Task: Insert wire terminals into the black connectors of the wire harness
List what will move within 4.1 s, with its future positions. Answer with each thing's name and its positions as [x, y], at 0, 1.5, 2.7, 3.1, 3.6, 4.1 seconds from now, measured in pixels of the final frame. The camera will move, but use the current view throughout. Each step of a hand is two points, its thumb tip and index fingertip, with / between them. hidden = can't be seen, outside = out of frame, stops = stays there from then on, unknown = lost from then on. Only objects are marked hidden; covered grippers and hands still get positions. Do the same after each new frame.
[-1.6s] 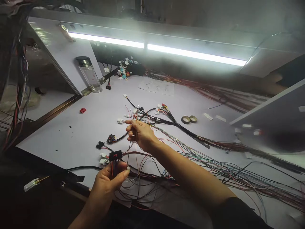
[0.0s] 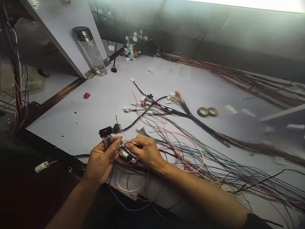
black connector with loose multicolored wires: [106, 132] [102, 131] [100, 132] [101, 133] [103, 142] [106, 150]
bunch of thin wires with metal terminals: [128, 142] [132, 143] [129, 147] [129, 147] [119, 152] [117, 157]
left hand: [121, 141]/[120, 139] [101, 132]/[110, 133] [117, 143]/[113, 137] [99, 132]/[108, 129] [101, 142]/[108, 138] [105, 148]/[110, 145]
right hand: [126, 145]/[126, 150] [128, 145]/[126, 147] [127, 149]/[124, 149] [128, 148]/[125, 148] [117, 153]/[114, 151] [114, 157]/[114, 155]

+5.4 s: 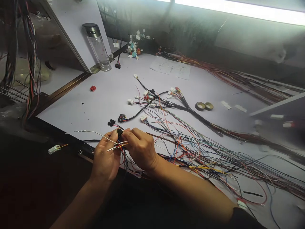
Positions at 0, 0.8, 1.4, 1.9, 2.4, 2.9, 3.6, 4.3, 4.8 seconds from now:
black connector with loose multicolored wires: [120, 134] [120, 135] [111, 120] [109, 115] [114, 116] [109, 113] [132, 126] [125, 121] [135, 135]
bunch of thin wires with metal terminals: [121, 144] [122, 141] [128, 117] [129, 118] [132, 119] [128, 119] [138, 102] [137, 112] [142, 102]
left hand: [119, 132]/[118, 132] [121, 132]/[119, 130] [128, 119]/[117, 112] [124, 112]/[113, 109] [132, 115]/[119, 110] [127, 111]/[115, 107] [148, 128]/[138, 119] [140, 123]/[132, 117] [149, 137]/[141, 131]
right hand: [123, 135]/[123, 138] [124, 137]/[123, 139] [126, 122]/[129, 129] [132, 120]/[130, 124] [128, 121]/[131, 122] [131, 117]/[133, 121] [134, 97]/[138, 99] [132, 117]/[131, 111] [130, 95]/[132, 100]

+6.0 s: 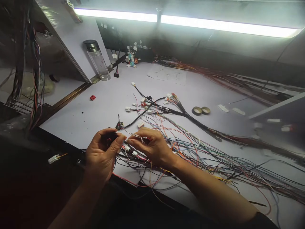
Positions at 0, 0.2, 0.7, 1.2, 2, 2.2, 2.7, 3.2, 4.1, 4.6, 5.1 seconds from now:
black connector with loose multicolored wires: [110, 137] [110, 138] [110, 138] [114, 135] [119, 137] [120, 137] [122, 138] [123, 139] [124, 140] [117, 125] [117, 113]
bunch of thin wires with metal terminals: [133, 136] [132, 138] [132, 143] [128, 142] [124, 148] [124, 148] [126, 147] [127, 148] [128, 147] [125, 132] [126, 125]
left hand: [123, 137]/[115, 131] [122, 138]/[114, 133] [122, 141]/[115, 135] [111, 132]/[118, 130] [115, 134]/[121, 131] [115, 134]/[121, 131] [119, 135]/[124, 132] [119, 136]/[124, 133] [122, 136]/[125, 133] [116, 122]/[120, 120] [111, 108]/[120, 108]
right hand: [129, 141]/[129, 143] [129, 143]/[129, 144] [133, 143]/[129, 144] [129, 141]/[127, 142] [126, 142]/[126, 145] [127, 144]/[126, 144] [127, 142]/[129, 143] [129, 142]/[130, 145] [130, 141]/[129, 145] [123, 133]/[126, 144] [118, 126]/[118, 145]

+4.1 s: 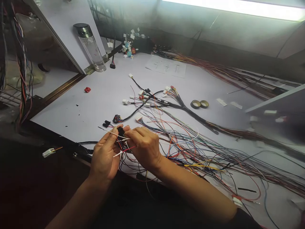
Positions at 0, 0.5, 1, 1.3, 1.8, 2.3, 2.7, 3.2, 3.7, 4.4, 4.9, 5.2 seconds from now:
black connector with loose multicolored wires: [121, 132] [114, 116] [113, 104] [117, 107] [95, 113] [99, 118] [107, 111] [122, 103] [124, 104] [141, 96] [141, 94] [140, 92]
bunch of thin wires with metal terminals: [125, 140] [122, 124] [123, 116] [127, 116] [134, 147] [137, 153] [139, 151] [145, 141] [147, 140] [154, 127] stops
black connector on black-taped harness branch: [117, 119] [117, 119] [117, 119] [117, 119] [117, 119] [117, 119] [117, 119] hidden hidden [116, 117] [124, 116] [124, 114]
left hand: [119, 129]/[122, 125] [112, 113]/[116, 111] [107, 98]/[116, 99] [113, 103]/[124, 101] [93, 113]/[100, 111] [95, 119]/[105, 115] [104, 113]/[109, 109] [120, 102]/[122, 98] [128, 112]/[125, 97] [121, 121]/[122, 113] [121, 110]/[128, 113] [119, 109]/[129, 113]
right hand: [128, 134]/[127, 138] [119, 125]/[123, 136] [114, 117]/[115, 137] [118, 116]/[116, 133] [128, 146]/[130, 162] [130, 154]/[133, 167] [132, 151]/[135, 165] [140, 140]/[139, 153] [143, 140]/[140, 153] [152, 124]/[148, 134] [153, 125]/[149, 135] [152, 126]/[147, 136]

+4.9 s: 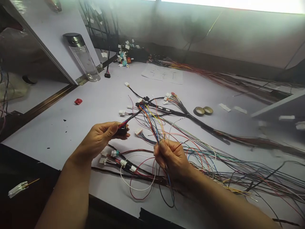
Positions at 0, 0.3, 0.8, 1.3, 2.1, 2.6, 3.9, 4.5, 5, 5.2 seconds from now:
black connector with loose multicolored wires: [141, 104] [140, 103] [144, 103] [150, 106] [152, 106] [151, 105] stops
black connector on black-taped harness branch: [121, 132] [121, 131] [127, 141] [138, 152] [144, 153] stops
left hand: [117, 125]/[126, 127] [115, 125]/[127, 128] [122, 138]/[133, 139] [135, 147]/[145, 149] [139, 153]/[143, 144] [141, 156]/[145, 143] [142, 153]/[146, 143] [140, 155]/[144, 145] stops
right hand: [159, 143]/[154, 156] [158, 144]/[152, 158] [157, 144]/[152, 157] [155, 144]/[151, 152] [150, 155]/[146, 145] [149, 157]/[146, 144] [150, 155]/[146, 143] stops

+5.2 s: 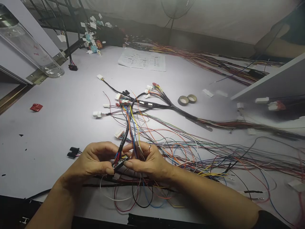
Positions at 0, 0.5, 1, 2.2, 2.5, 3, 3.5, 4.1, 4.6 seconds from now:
left hand: [115, 171]/[120, 156] [115, 171]/[119, 157] [115, 167]/[118, 156] [115, 154]/[122, 145] [115, 156]/[122, 145] [115, 171]/[124, 152] [116, 169]/[126, 149] [117, 165]/[128, 146] [116, 164]/[126, 144]
right hand: [125, 168]/[121, 154] [126, 167]/[121, 154] [126, 165]/[122, 154] stops

